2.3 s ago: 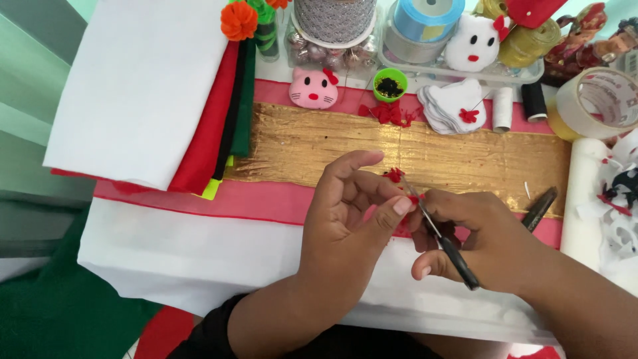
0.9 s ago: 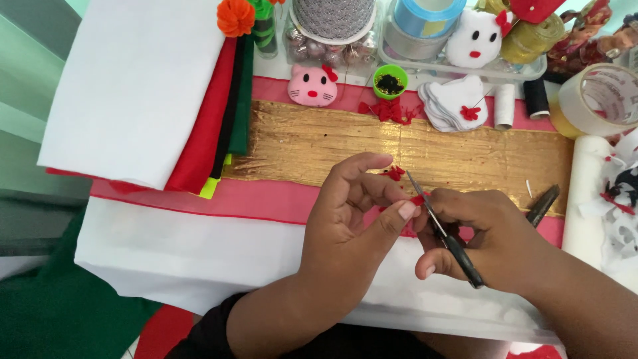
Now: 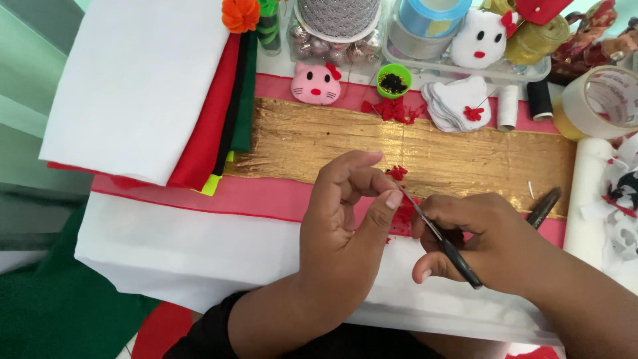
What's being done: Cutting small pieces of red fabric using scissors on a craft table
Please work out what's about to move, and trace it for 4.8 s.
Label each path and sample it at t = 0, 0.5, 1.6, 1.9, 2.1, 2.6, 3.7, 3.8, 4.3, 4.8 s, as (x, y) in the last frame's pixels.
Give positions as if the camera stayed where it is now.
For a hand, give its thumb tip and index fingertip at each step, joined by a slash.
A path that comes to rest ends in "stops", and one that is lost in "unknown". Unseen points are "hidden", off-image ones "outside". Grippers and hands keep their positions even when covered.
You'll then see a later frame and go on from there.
black-handled scissors: (439, 236) (439, 231) (443, 235) (444, 234) (444, 235) (455, 222) (494, 199) (495, 200) (455, 238) (453, 238)
tiny red felt piece: (402, 189) (407, 191) (407, 194) (406, 196) (405, 197) (414, 201) (432, 216) (431, 215) (421, 204) (419, 204)
left hand: (393, 196)/(378, 160) (401, 201)/(379, 159) (402, 202)/(380, 159) (400, 205)/(375, 159) (399, 208)/(374, 162) (408, 207)/(382, 163) (429, 226)/(413, 164) (425, 227)/(414, 164) (418, 212)/(392, 165) (417, 215)/(390, 157)
right hand: (412, 275)/(425, 245) (414, 268)/(426, 239) (418, 272)/(428, 244) (420, 275)/(428, 244) (421, 276)/(430, 244) (424, 258)/(433, 231) (440, 213)/(459, 194) (442, 218)/(461, 197) (425, 277)/(436, 243) (425, 275)/(433, 242)

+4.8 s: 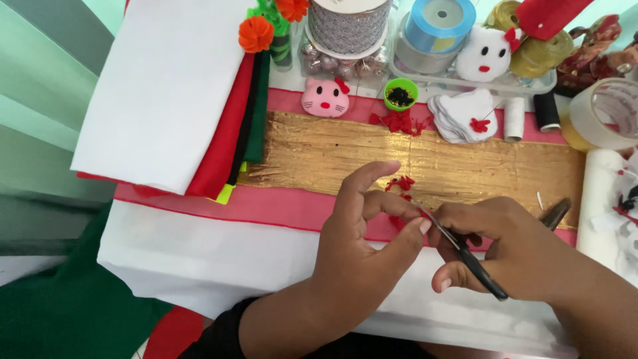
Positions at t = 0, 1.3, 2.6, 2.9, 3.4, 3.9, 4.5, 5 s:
black-handled scissors: (459, 247) (456, 242) (456, 248) (456, 250) (454, 247) (483, 216) (496, 205) (493, 205)
tiny red felt piece: (424, 214) (410, 212) (416, 218) (412, 215) (408, 211) (419, 215) (430, 220) (437, 228)
left hand: (422, 225)/(395, 168) (403, 219)/(377, 161) (408, 221)/(389, 163) (405, 220)/(384, 161) (403, 217)/(377, 161) (414, 218)/(400, 167) (411, 221)/(415, 178) (429, 232)/(425, 185)
right hand: (430, 284)/(439, 251) (430, 280)/(446, 254) (429, 287)/(445, 255) (429, 289)/(447, 256) (426, 291)/(441, 256) (436, 234)/(438, 216) (452, 222)/(464, 203) (449, 232)/(460, 208)

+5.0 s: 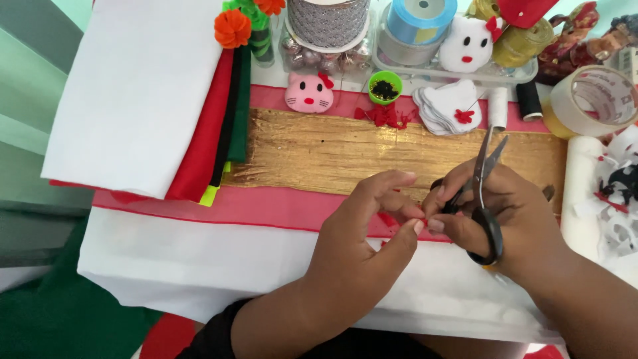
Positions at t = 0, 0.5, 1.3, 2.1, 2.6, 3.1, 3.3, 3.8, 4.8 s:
black-handled scissors: (477, 195) (435, 239) (435, 248) (437, 244) (436, 241) (435, 240) (436, 239) (444, 244) (475, 199)
tiny red felt piece: (423, 221) (407, 208) (407, 211) (404, 214) (400, 214) (397, 212) (394, 210) (402, 216) (424, 224)
left hand: (414, 225)/(409, 179) (398, 213)/(379, 174) (399, 217)/(381, 170) (395, 219)/(375, 165) (393, 219)/(368, 160) (388, 217)/(366, 159) (384, 216)/(361, 156) (394, 220)/(368, 157) (414, 232)/(388, 156)
right hand: (435, 224)/(445, 200) (407, 277)/(406, 230) (409, 284)/(411, 246) (414, 282)/(411, 240) (412, 278)/(417, 246) (410, 280)/(417, 243) (411, 278)/(418, 244) (419, 281)/(420, 245) (435, 221)/(444, 204)

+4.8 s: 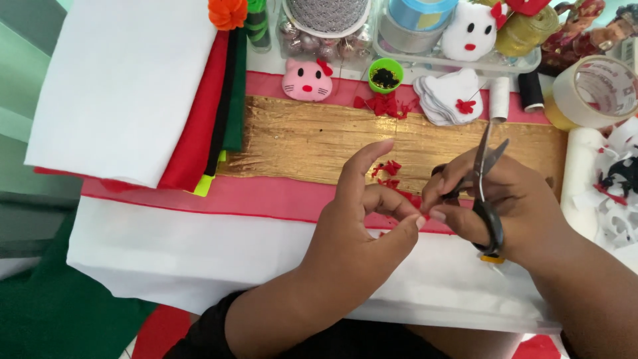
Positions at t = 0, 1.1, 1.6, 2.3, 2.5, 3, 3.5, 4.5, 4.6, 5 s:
black-handled scissors: (477, 189) (522, 94) (513, 89) (508, 110) (478, 123) (447, 156) (430, 179) (477, 162) (489, 163) (488, 202)
jagged red felt scrap: (413, 207) (413, 207) (413, 207) (413, 207) (413, 207) (413, 207) (413, 207) (443, 193) (448, 195) (454, 229)
left hand: (415, 223)/(390, 145) (412, 219)/(423, 181) (416, 221)/(428, 186) (391, 208)/(401, 197) (378, 212)/(387, 207) (360, 212)/(369, 218) (373, 214)/(382, 214) (424, 227)/(438, 207) (414, 216)/(418, 179) (426, 224)/(434, 206)
right hand: (437, 213)/(446, 195) (502, 111)/(509, 90) (493, 112)/(503, 87) (472, 120)/(487, 106) (444, 138)/(459, 127) (423, 173)/(423, 139) (422, 190)/(412, 160) (448, 183)/(452, 159) (445, 184)/(458, 156) (445, 209)/(457, 194)

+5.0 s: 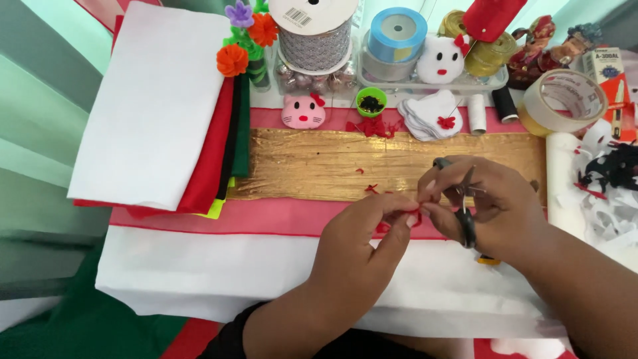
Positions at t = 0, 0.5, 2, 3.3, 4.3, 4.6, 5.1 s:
black-handled scissors: (463, 199) (463, 179) (464, 180) (451, 184) (428, 236) (429, 233) (431, 231)
jagged red felt scrap: (415, 212) (426, 191) (424, 179) (410, 175) (391, 169) stops
left hand: (406, 221)/(414, 206) (407, 223)/(420, 211) (395, 217)/(398, 188) (390, 216)/(391, 194) (378, 210)/(372, 192) (387, 212)/(382, 191) (389, 214)/(379, 189)
right hand: (427, 210)/(435, 195) (427, 199)/(431, 172) (429, 195)/(436, 180) (430, 195)/(429, 176) (406, 277)/(396, 231) (405, 272)/(405, 230) (409, 273)/(413, 233)

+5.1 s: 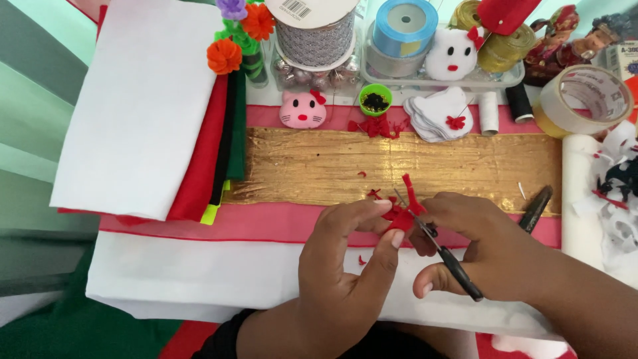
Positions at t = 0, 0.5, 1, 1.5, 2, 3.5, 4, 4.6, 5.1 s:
black-handled scissors: (439, 247) (441, 249) (437, 248) (440, 255) (441, 255) (439, 237) (438, 235) (437, 228) (447, 199)
jagged red felt scrap: (401, 216) (399, 217) (388, 219) (387, 224) (390, 225) (390, 224) (390, 229) (402, 239) (412, 249)
left hand: (393, 234)/(382, 206) (387, 233)/(375, 204) (375, 229)/(363, 197) (379, 230)/(361, 195) (383, 230)/(372, 201) (387, 232)/(389, 204) (392, 231)/(405, 210) (407, 255)/(437, 231) (404, 253)/(412, 213)
right hand: (414, 293)/(419, 247) (412, 290)/(408, 245) (413, 293)/(415, 249) (424, 298)/(418, 263) (422, 298)/(427, 263) (418, 279)/(420, 239) (420, 273)/(411, 227) (425, 246)/(431, 230) (414, 211)/(410, 181)

